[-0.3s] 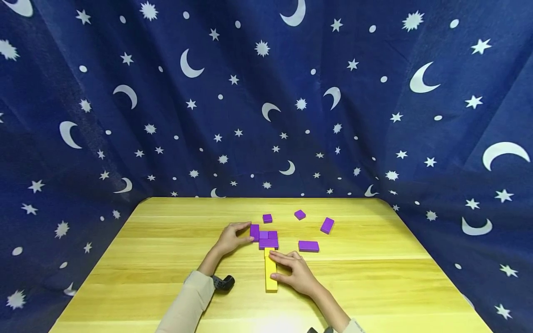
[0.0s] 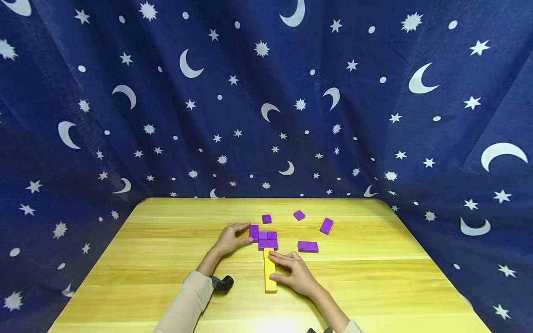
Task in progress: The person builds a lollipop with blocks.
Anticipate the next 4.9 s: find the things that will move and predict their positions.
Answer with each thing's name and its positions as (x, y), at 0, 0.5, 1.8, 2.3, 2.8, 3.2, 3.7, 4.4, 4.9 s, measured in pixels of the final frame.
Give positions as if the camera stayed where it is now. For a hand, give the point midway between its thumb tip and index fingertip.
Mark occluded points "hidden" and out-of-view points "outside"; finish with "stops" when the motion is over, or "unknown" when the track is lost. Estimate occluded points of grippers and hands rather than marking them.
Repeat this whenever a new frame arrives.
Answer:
small purple square block: (266, 218) (266, 218) (266, 218) (266, 220) (264, 226) stops
right hand: (275, 270) (275, 270) (275, 214) (274, 220) (272, 227) (271, 228) (270, 229) (276, 224) (304, 212)

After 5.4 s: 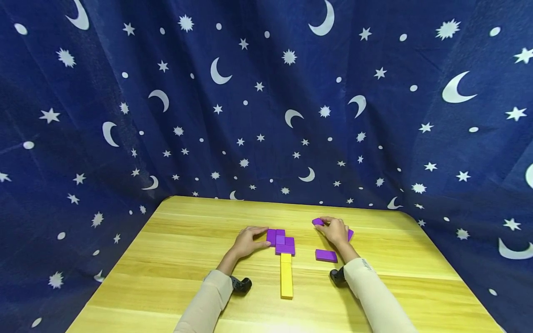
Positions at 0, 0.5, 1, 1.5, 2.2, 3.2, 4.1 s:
small purple square block: (318, 222) (305, 225) (292, 231) stops
purple rectangular block: (326, 255) (326, 255) (326, 255) (326, 255) (326, 255) (326, 254) (288, 220)
right hand: (325, 224) (312, 225) (298, 233) (296, 233) (303, 231) (333, 259) (295, 222)

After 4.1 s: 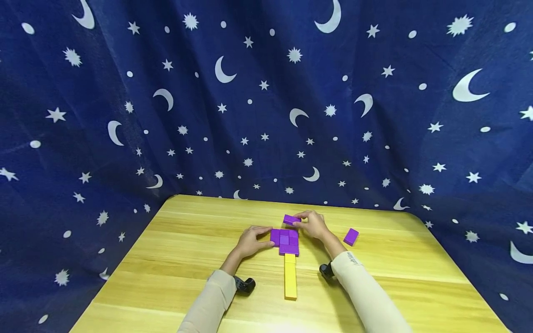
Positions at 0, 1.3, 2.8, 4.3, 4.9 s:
purple rectangular block: (351, 237) (351, 237) (351, 237) (305, 237) (302, 239)
right hand: (300, 223) (296, 228) (364, 239) (314, 240) (311, 242)

